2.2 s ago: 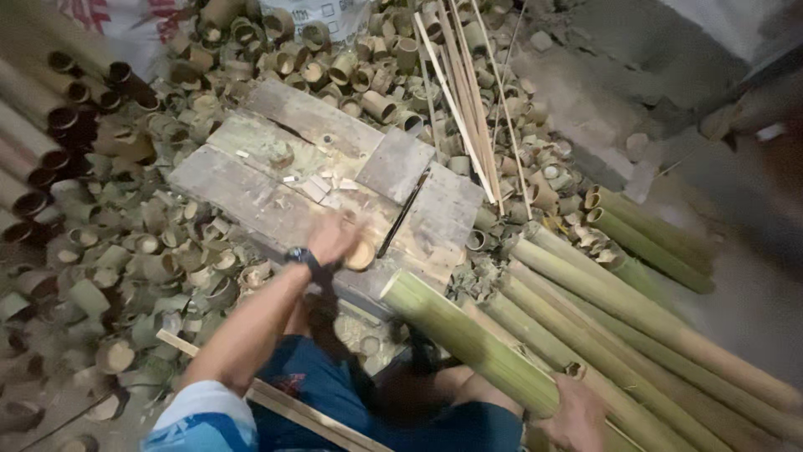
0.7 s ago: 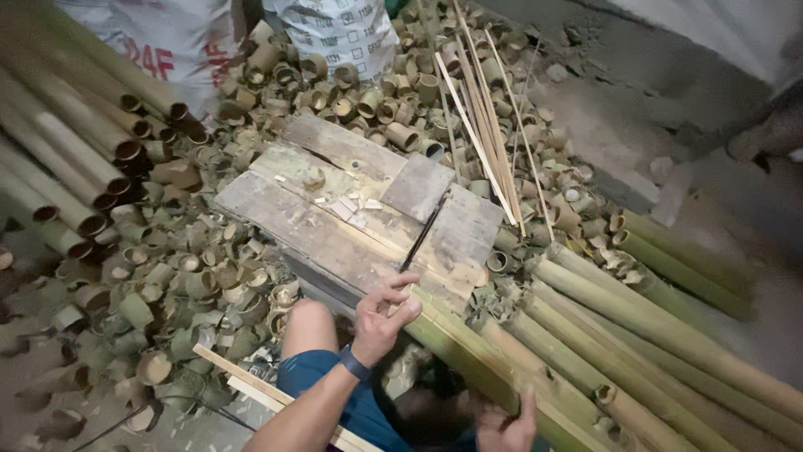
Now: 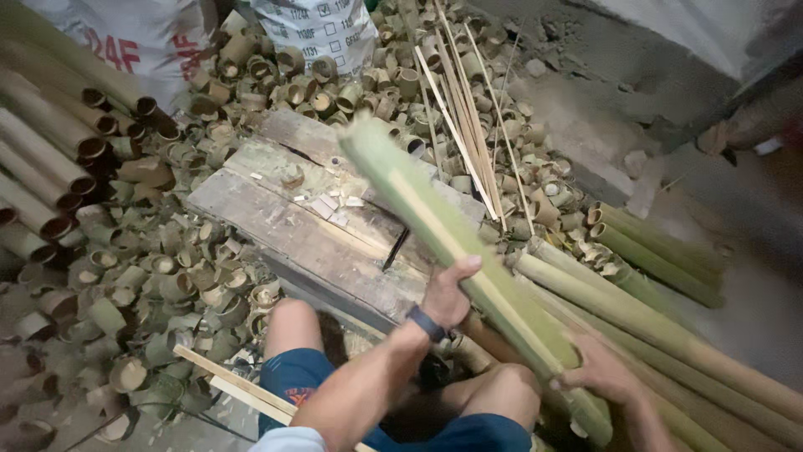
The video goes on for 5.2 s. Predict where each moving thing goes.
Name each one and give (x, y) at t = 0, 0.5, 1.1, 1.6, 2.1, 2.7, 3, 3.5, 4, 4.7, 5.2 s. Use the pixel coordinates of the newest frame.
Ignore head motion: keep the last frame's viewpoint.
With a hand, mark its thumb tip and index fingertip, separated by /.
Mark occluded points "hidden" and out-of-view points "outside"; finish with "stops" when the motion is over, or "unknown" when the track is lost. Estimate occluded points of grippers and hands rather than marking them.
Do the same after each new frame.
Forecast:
pale green bamboo tube: (477, 276) (521, 329) (519, 313) (529, 307) (531, 310) (533, 313) (583, 390) (665, 414) (702, 343) hidden hidden
thin bamboo measuring stick: (483, 282) (520, 311) (528, 299) (538, 293) (546, 299) (550, 306) (591, 376) (705, 441) outside outside outside
left hand: (474, 265)/(485, 242) (473, 318)/(471, 304) (459, 288)/(463, 261) (463, 294)/(473, 264) (463, 292)/(477, 265) (470, 292)/(476, 263) (416, 350)/(427, 315) (521, 378)/(521, 376) (633, 344)/(611, 331) outside/(597, 443) outside
right hand: (557, 383)/(544, 344) (532, 352)/(541, 326) (539, 343)/(544, 310) (540, 337)/(555, 309) (545, 345)/(559, 309) (546, 348)/(560, 321) (591, 420)/(602, 373) (681, 451)/(725, 446) outside outside outside

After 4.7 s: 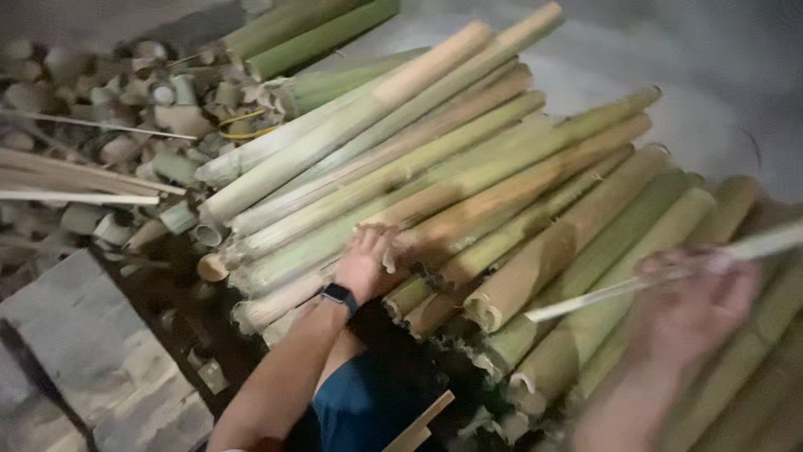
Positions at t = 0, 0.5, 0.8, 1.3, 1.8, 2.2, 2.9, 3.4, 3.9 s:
thin bamboo measuring stick: (684, 271) (749, 343) (726, 298) (392, 292) (366, 249) (230, 234) (216, 209) (216, 200) (207, 201)
thick tan bamboo tube: (567, 236) (567, 236) (569, 260) (415, 320) (372, 284) (216, 271) (187, 252) (195, 237) (181, 236)
left hand: (402, 260)/(388, 228) (481, 302)/(462, 257) (488, 315)/(466, 268) (234, 390)/(218, 360) (223, 353)/(186, 338) (190, 320)/(130, 303) (168, 309)/(138, 278) (152, 307)/(120, 279) (156, 306)/(112, 280)
right hand: (718, 262)/(711, 255) outside (723, 296)/(712, 279) (417, 292)/(414, 273) (420, 257)/(382, 219) (276, 254)/(227, 225) (254, 258)/(216, 208) (265, 242)/(236, 196) (252, 245)/(221, 197)

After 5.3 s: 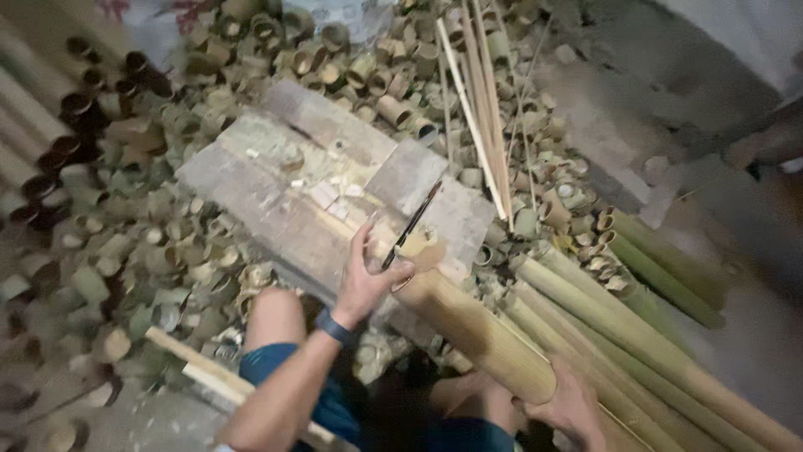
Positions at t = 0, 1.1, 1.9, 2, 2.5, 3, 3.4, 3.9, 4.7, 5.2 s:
thin bamboo measuring stick: (558, 368) (521, 393) (566, 356) (582, 344) (460, 279) (544, 347) (544, 324) (551, 324) (566, 324) (562, 325)
thick tan bamboo tube: (546, 377) (518, 402) (578, 370) (594, 358) (454, 279) (518, 347) (527, 332) (528, 332) (537, 330) (539, 333)
left hand: (413, 277)/(385, 237) (404, 320)/(386, 302) (424, 309)/(405, 281) (441, 306)/(421, 272) (476, 299)/(469, 287) (445, 343)/(458, 302) (453, 304)/(468, 276) (464, 287)/(470, 263) (468, 311)/(481, 282) (465, 306)/(486, 283)
right hand: (517, 399)/(541, 358) (534, 393)/(534, 369) (566, 392)/(605, 382) (615, 373)/(631, 364) (512, 395)/(538, 337) (500, 368)/(526, 328) (512, 362)/(530, 303) (523, 360)/(544, 312) (532, 359)/(553, 324) (533, 361)/(550, 320)

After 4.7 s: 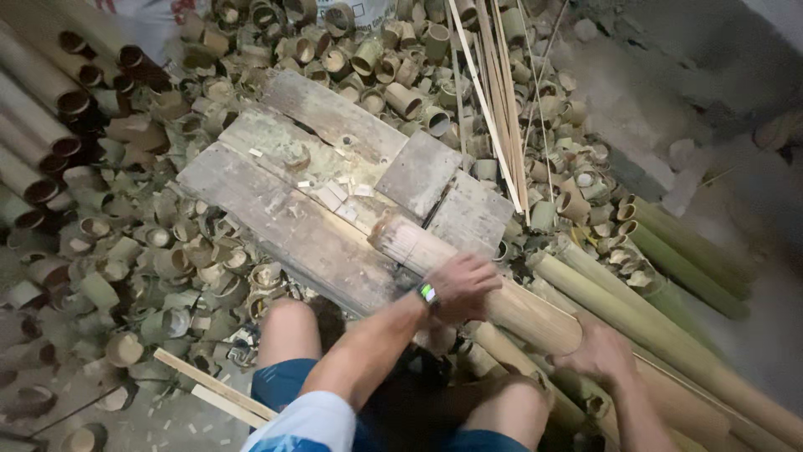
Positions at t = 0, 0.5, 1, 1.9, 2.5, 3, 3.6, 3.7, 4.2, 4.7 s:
thin bamboo measuring stick: (590, 329) (585, 329) (604, 348) outside outside outside outside outside outside (592, 425)
thick tan bamboo tube: (558, 333) (560, 336) (583, 353) outside (618, 451) (792, 437) (674, 279) stops
olive green bamboo tube: hidden hidden hidden hidden hidden outside outside outside outside (595, 448)
left hand: (485, 316)/(500, 285) (482, 310)/(504, 286) (485, 307)/(502, 269) (425, 425)/(453, 347) (516, 445)/(529, 416) outside outside outside/(526, 437) (467, 394)/(469, 377) (494, 398)/(527, 372)
right hand: (553, 363)/(574, 325) (553, 365)/(570, 321) (553, 366)/(575, 329) outside/(605, 448) outside outside outside outside outside (560, 447)/(579, 411)

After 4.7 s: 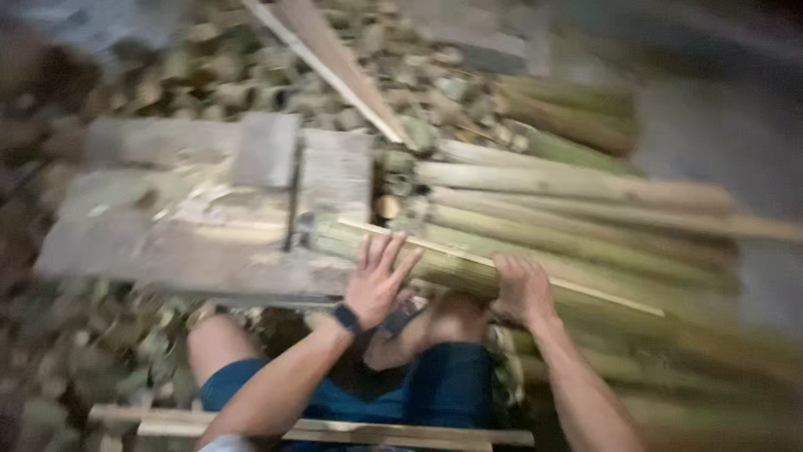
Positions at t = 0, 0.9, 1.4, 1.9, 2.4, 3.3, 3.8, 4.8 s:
thin bamboo measuring stick: (502, 266) (452, 200) (457, 197) (460, 196) (434, 252) (444, 282) (431, 258) (409, 217)
olive green bamboo tube: (496, 279) (437, 210) (444, 210) (451, 207) (415, 264) (432, 294) (563, 186) (399, 235)
left hand: (410, 290)/(417, 251) (372, 204)/(372, 188) (376, 213)/(374, 190) (373, 211)/(370, 187) (279, 246)/(276, 228) (267, 263)/(257, 258) (233, 170)/(226, 189) (336, 198)/(332, 200)
right hand: (497, 302)/(498, 264) (441, 235)/(441, 194) (443, 236)/(450, 203) (444, 234)/(451, 194) (430, 294)/(449, 246) (464, 276)/(448, 269) (504, 209)/(542, 186) (437, 268)/(446, 220)

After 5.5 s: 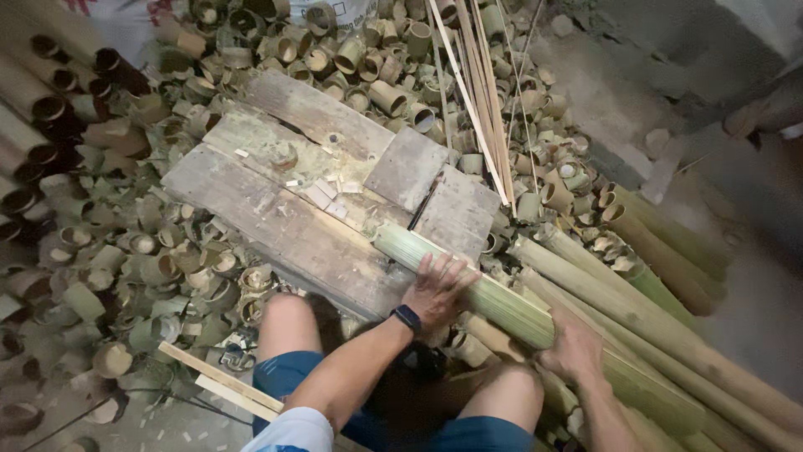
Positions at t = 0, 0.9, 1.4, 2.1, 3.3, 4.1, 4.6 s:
thin bamboo measuring stick: (552, 318) (566, 317) (571, 309) outside outside (600, 440) (568, 362)
olive green bamboo tube: (540, 326) (554, 327) (559, 326) (636, 373) (700, 247) stops
yellow-green bamboo tube: hidden hidden hidden hidden outside (590, 450) (566, 379)
short green bamboo offcut: hidden hidden hidden (379, 234) (379, 234) (379, 234) (354, 122)
left hand: (464, 306)/(477, 273) (473, 294)/(479, 263) (476, 286)/(487, 259) (540, 376)/(522, 353) (483, 416)/(495, 396) (360, 220)/(347, 212) (366, 179)/(350, 134)
right hand: (534, 355)/(548, 319) (551, 357)/(567, 312) (550, 348)/(564, 318) outside outside outside/(609, 444) (550, 397)/(574, 370)

